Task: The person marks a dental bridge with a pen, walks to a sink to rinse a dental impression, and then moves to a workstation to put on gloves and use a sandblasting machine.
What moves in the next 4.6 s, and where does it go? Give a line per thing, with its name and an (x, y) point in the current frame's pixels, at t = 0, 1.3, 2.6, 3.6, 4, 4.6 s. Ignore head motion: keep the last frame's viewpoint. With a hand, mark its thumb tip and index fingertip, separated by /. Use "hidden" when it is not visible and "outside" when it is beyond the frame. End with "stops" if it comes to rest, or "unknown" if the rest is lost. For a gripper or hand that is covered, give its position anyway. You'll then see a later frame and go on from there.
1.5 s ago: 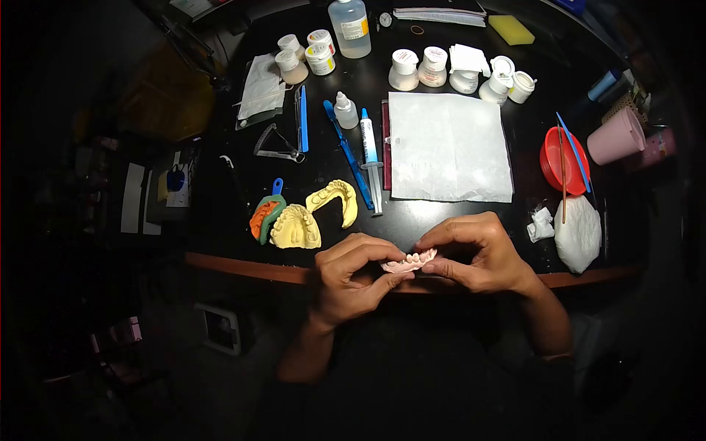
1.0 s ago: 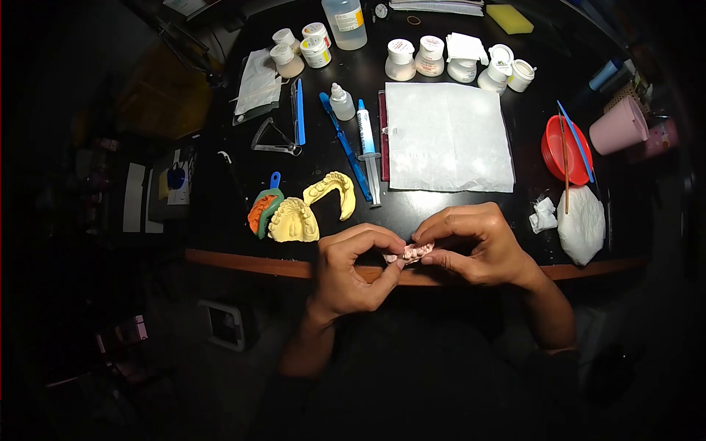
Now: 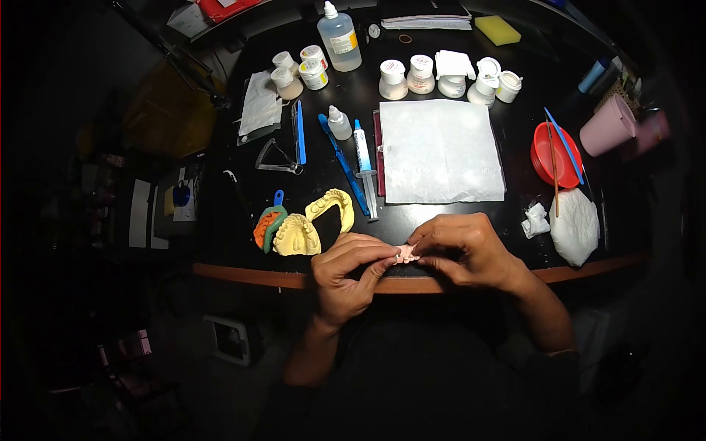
small metal dental crown: (398, 257) (416, 249) (416, 253) (408, 249) (409, 259) (410, 260)
left hand: (392, 257)/(392, 251) (407, 251)/(408, 242) (410, 257)/(414, 244) (401, 257)/(404, 252) (405, 264)/(408, 259) (403, 265)/(409, 263)

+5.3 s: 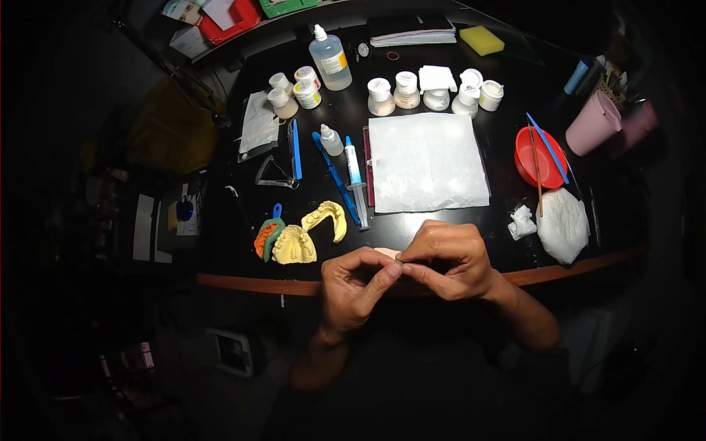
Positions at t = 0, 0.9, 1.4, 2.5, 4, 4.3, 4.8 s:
pink partial dental model: (388, 254) (388, 254) (388, 254) (394, 254) (412, 265) stops
small metal dental crown: (399, 262) (388, 312) (392, 299) (417, 260) hidden (422, 267) (417, 265)
left hand: (396, 267)/(400, 267) (385, 314)/(385, 310) (394, 312)/(392, 303) (389, 269)/(381, 236) (422, 284)/(417, 243) stops
right hand: (406, 270)/(404, 260) (397, 316)/(392, 306) (398, 305)/(399, 299) (425, 264)/(429, 262) (425, 270)/(428, 266) (427, 273)/(431, 265) (423, 268)/(423, 261)

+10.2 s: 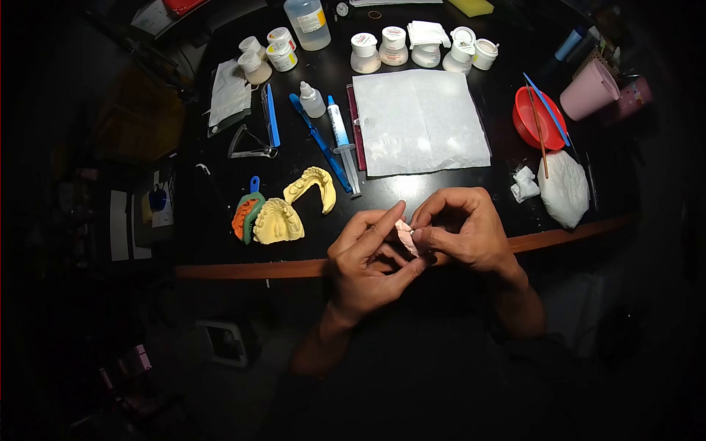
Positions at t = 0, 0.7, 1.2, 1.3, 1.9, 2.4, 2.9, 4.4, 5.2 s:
pink partial dental model: (407, 238) (404, 234) (399, 241) (399, 244) (402, 249) (395, 247) (399, 244) (398, 244) (395, 251)
small metal dental crown: (413, 233) (407, 240) (403, 247) (403, 251) hidden hidden hidden (398, 239) (385, 244)
left hand: (421, 257)/(406, 204) (418, 250)/(403, 203) (416, 250)/(396, 221) (417, 252)/(393, 228) (416, 265)/(382, 253) (416, 253)/(394, 222) (419, 254)/(401, 210) (412, 263)/(390, 201) (407, 268)/(381, 234)
right hand: (419, 232)/(420, 231) (415, 236)/(418, 229) (410, 252)/(441, 197) (407, 254)/(449, 200) (402, 266)/(445, 233) (409, 255)/(411, 241) (405, 253)/(414, 242) (420, 253)/(405, 232) (418, 263)/(409, 236)

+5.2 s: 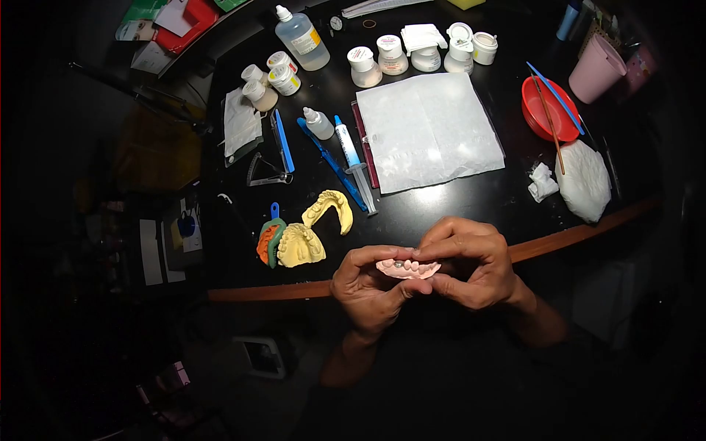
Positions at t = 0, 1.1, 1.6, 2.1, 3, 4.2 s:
left hand: (420, 286)/(394, 253) (431, 282)/(404, 265) (430, 281)/(402, 267) (430, 279)/(404, 266) (430, 279)/(406, 264) (430, 274)/(411, 264)
right hand: (432, 280)/(420, 254) (428, 267)/(421, 255) stops

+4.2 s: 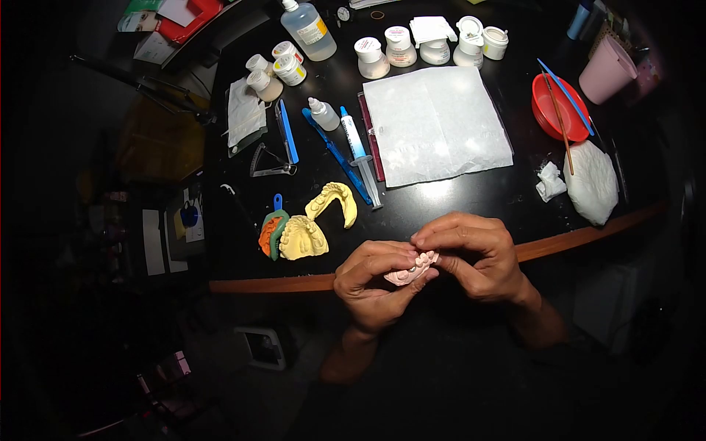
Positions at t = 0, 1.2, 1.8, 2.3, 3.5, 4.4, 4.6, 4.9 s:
pink partial dental model: (413, 269) (408, 255) (412, 262) stops
left hand: (434, 271)/(415, 260) (419, 270)/(396, 233) (403, 275)/(377, 226) (405, 275)/(394, 239) (410, 271)/(400, 249) (417, 272)/(401, 253) stops
right hand: (431, 260)/(422, 246) (432, 265)/(427, 252) (425, 276)/(422, 267) (430, 272)/(424, 264) (428, 261)/(423, 239) (430, 256)/(424, 238) stops

